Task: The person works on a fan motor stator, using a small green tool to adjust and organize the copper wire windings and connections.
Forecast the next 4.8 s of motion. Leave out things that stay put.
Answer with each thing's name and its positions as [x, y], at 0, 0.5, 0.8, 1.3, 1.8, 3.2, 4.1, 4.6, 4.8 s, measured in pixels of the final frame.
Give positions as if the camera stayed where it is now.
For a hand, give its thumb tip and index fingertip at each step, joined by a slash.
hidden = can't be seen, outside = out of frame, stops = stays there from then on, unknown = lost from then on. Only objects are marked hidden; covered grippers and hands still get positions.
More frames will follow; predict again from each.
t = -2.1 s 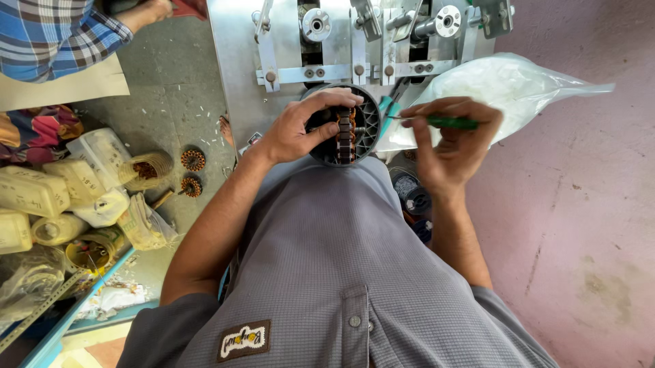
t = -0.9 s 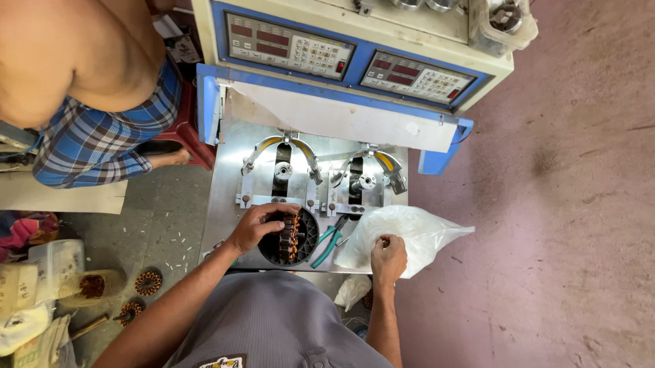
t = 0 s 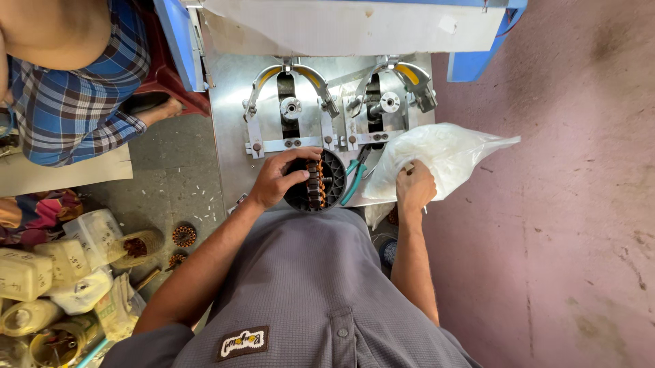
copper-wound fan motor stator: [316, 183] [320, 182] [322, 181] [321, 161] [321, 161] [321, 161] [319, 181] [314, 186] [313, 185]
small green screwdriver: [409, 170] [414, 170] [417, 174] [377, 212] [369, 196] [358, 198] [352, 195] [341, 196] [347, 187]
small white insulation strip: hidden hidden hidden [350, 190] [337, 185] [331, 182] [328, 178] [321, 181] [322, 180]
left hand: [305, 175]/[317, 160] [308, 176]/[320, 159] [312, 176]/[323, 159] [344, 193]/[347, 189] [335, 188]/[334, 182] [325, 185]/[324, 175] [336, 205]/[331, 149] [333, 207]/[329, 158] [308, 189]/[320, 168]
right hand: [406, 169]/[407, 167] [407, 167]/[410, 163] [412, 170]/[413, 168] [361, 191]/[359, 192] [341, 187]/[347, 182] [333, 189]/[339, 179] [331, 181]/[333, 176] [325, 186]/[325, 182] [329, 186]/[328, 180]

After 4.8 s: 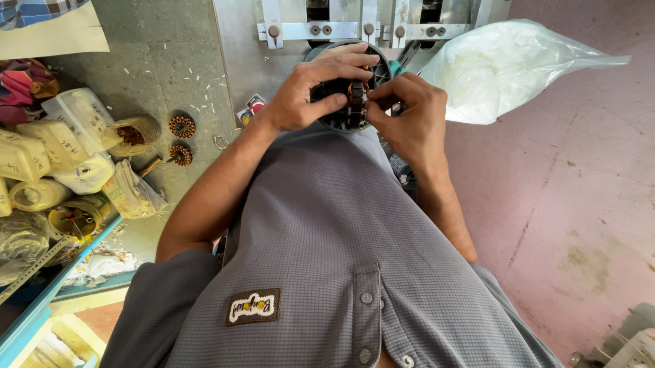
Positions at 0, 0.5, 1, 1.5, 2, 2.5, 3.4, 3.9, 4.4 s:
copper-wound fan motor stator: [356, 101] [354, 104] [355, 90] [359, 100] [361, 100] [362, 98] [365, 95] stops
small green screwdriver: [397, 107] [402, 87] [413, 84] [421, 106] [392, 121] [424, 102] [505, 99] [469, 81] [491, 97]
left hand: [347, 105]/[368, 77] [348, 109]/[361, 80] [357, 127]/[370, 51] [364, 133]/[384, 54] [355, 100]/[373, 79] [359, 97]/[375, 78] [361, 94]/[375, 47] [362, 90]/[374, 44] [357, 92]/[364, 54]
right hand: [373, 102]/[375, 94] [367, 99]/[372, 87] [398, 88]/[416, 53] [401, 104]/[437, 93] [381, 114]/[408, 124] [404, 93]/[438, 92] [498, 73]/[518, 65] [468, 80]/[464, 79] [483, 80]/[484, 79]

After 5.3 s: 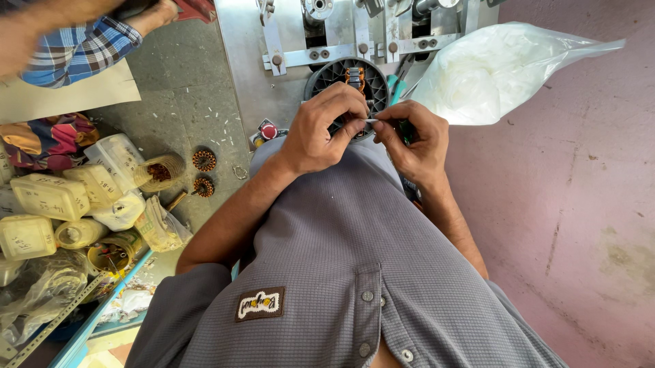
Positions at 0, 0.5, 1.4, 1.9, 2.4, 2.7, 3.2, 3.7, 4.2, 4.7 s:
copper-wound fan motor stator: [355, 81] [355, 81] [356, 114] [353, 113] [355, 116] [356, 114] [357, 110] [352, 107] stops
small green screwdriver: [405, 131] [387, 127] [390, 130] [380, 126] [392, 107] [398, 96] [411, 90] [404, 101] [369, 73] [378, 96]
small white insulation strip: [370, 121] [365, 122] [366, 109] [365, 108] [364, 107] hidden hidden hidden hidden hidden
left hand: [362, 122]/[359, 117] [357, 124]/[364, 117] [350, 115]/[367, 95] [353, 108]/[366, 96] [351, 113]/[364, 94] [350, 123]/[363, 88] [350, 123]/[367, 76] [361, 143]/[367, 68] [355, 145]/[365, 77] [354, 142]/[362, 73]
right hand: [374, 121]/[380, 119] [371, 123]/[375, 118] [371, 112]/[376, 111] [364, 113]/[367, 111] [373, 111]/[373, 103] [367, 111]/[371, 101] [404, 94]/[415, 64] [379, 106]/[419, 79] [355, 87]/[364, 42] [362, 99]/[385, 65]

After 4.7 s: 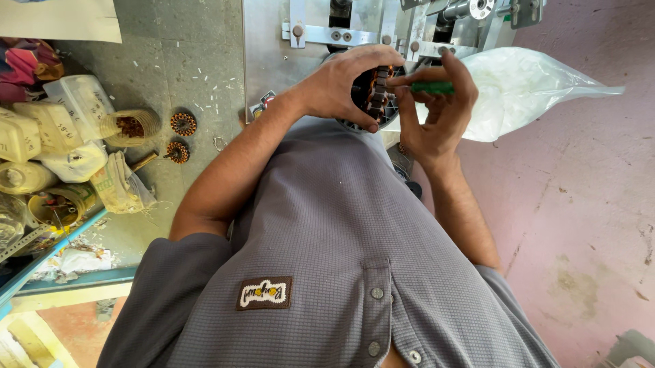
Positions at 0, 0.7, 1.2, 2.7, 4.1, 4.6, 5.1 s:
copper-wound fan motor stator: [379, 94] [381, 89] [381, 90] [384, 97] [387, 101] stops
small green screwdriver: [425, 87] [397, 128] [395, 129] [409, 125] [443, 82] [427, 106] [462, 102]
left hand: [373, 131]/[399, 61] [371, 130]/[400, 64] [374, 134]/[401, 64] [378, 103]/[396, 86] [384, 97]/[400, 82] [387, 96]/[400, 81] [387, 90]/[400, 80]
right hand: [402, 87]/[447, 55] [383, 114]/[413, 125] [380, 113]/[401, 111] [397, 115]/[424, 138] [416, 84]/[457, 77] [407, 100]/[437, 103] [492, 91]/[483, 90]

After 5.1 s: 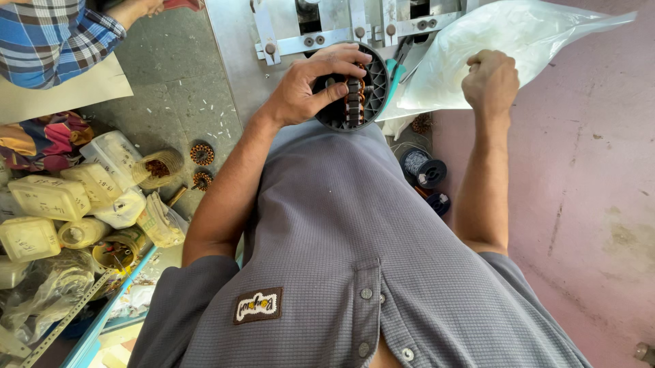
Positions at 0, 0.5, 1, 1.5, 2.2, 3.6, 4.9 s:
copper-wound fan motor stator: [354, 98] [353, 98] [349, 65] [349, 65] [354, 93] [345, 102] [355, 98]
small green screwdriver: [441, 81] [472, 69] [412, 124] [405, 119] [399, 118] [403, 78] [425, 65]
small white insulation strip: hidden hidden [381, 99] [367, 107] [368, 96] hidden hidden
left hand: [352, 90]/[363, 78] [350, 91]/[361, 78] [376, 101]/[377, 84] [353, 110]/[364, 103] [347, 95]/[355, 59] [345, 107]/[357, 66] [365, 126]/[366, 76]
right hand: [478, 59]/[469, 60] [465, 69]/[464, 64] [392, 101]/[394, 98] [375, 109]/[378, 105] [373, 101]/[377, 96] [363, 98]/[364, 86] [429, 60]/[445, 45]

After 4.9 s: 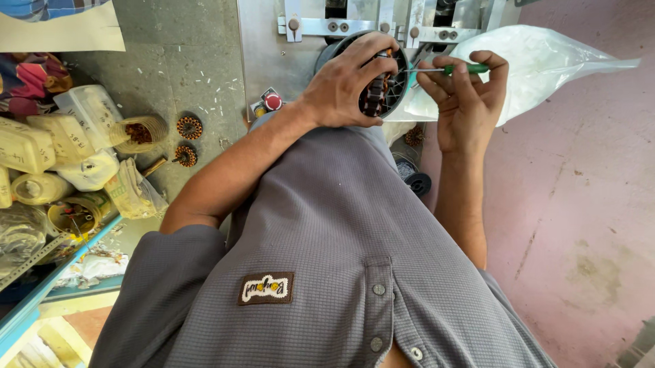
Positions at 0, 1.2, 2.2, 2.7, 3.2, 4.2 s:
small green screwdriver: [453, 68] [419, 99] [416, 91] [456, 87] [480, 85] [473, 96]
left hand: [380, 121]/[394, 69] [374, 96]/[389, 76] [377, 87]/[393, 71] [374, 85]/[391, 74] [372, 84]/[389, 74] [367, 82]/[383, 69]
right hand: [459, 64]/[476, 52] [400, 96]/[426, 91] [403, 89]/[425, 85] [478, 89]/[473, 88] [475, 87]/[473, 81] [458, 98]/[459, 95]

